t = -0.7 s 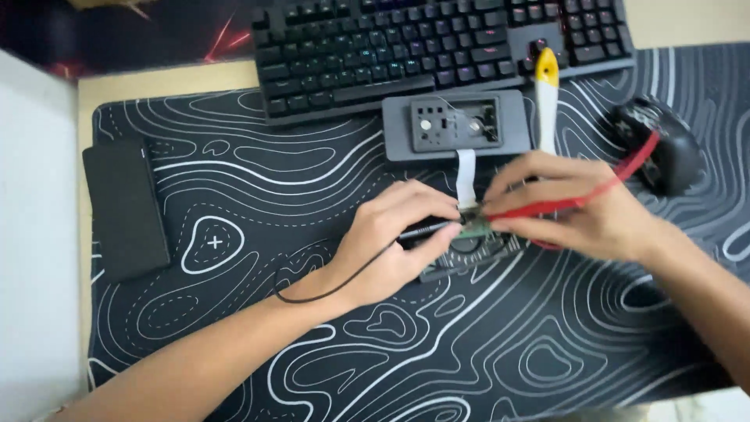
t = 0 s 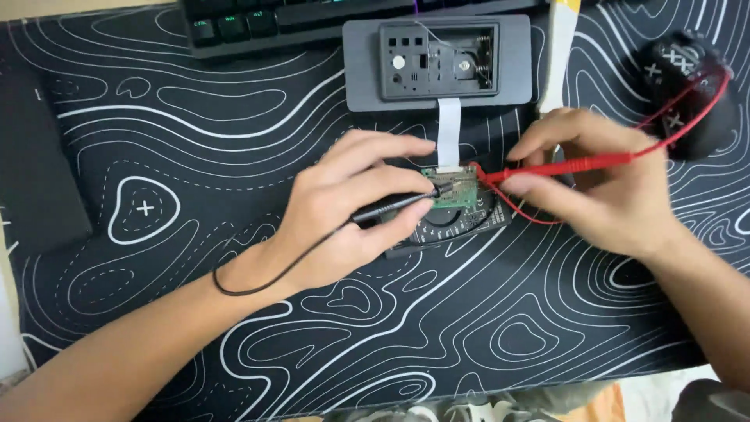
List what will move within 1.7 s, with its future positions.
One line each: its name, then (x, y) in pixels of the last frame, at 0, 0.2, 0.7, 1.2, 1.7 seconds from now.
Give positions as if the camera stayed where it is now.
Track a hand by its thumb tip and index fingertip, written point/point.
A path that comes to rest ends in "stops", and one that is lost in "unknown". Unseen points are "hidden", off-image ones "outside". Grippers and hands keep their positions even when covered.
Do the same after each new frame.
black multimeter probe: (393, 205) (375, 202) (267, 143) (300, 87) (393, 138)
red multimeter probe: (557, 168) (569, 135) (535, 141) (544, 153) (502, 136)
left hand: (428, 199)/(431, 191) (392, 169)/(402, 141) (256, 83)/(334, 101) (322, 98)/(312, 90) (414, 151)/(336, 194)
right hand: (506, 184)/(515, 153) (550, 150)/(552, 124) (535, 144)/(513, 138) (533, 164)/(515, 146) (514, 134)/(507, 145)

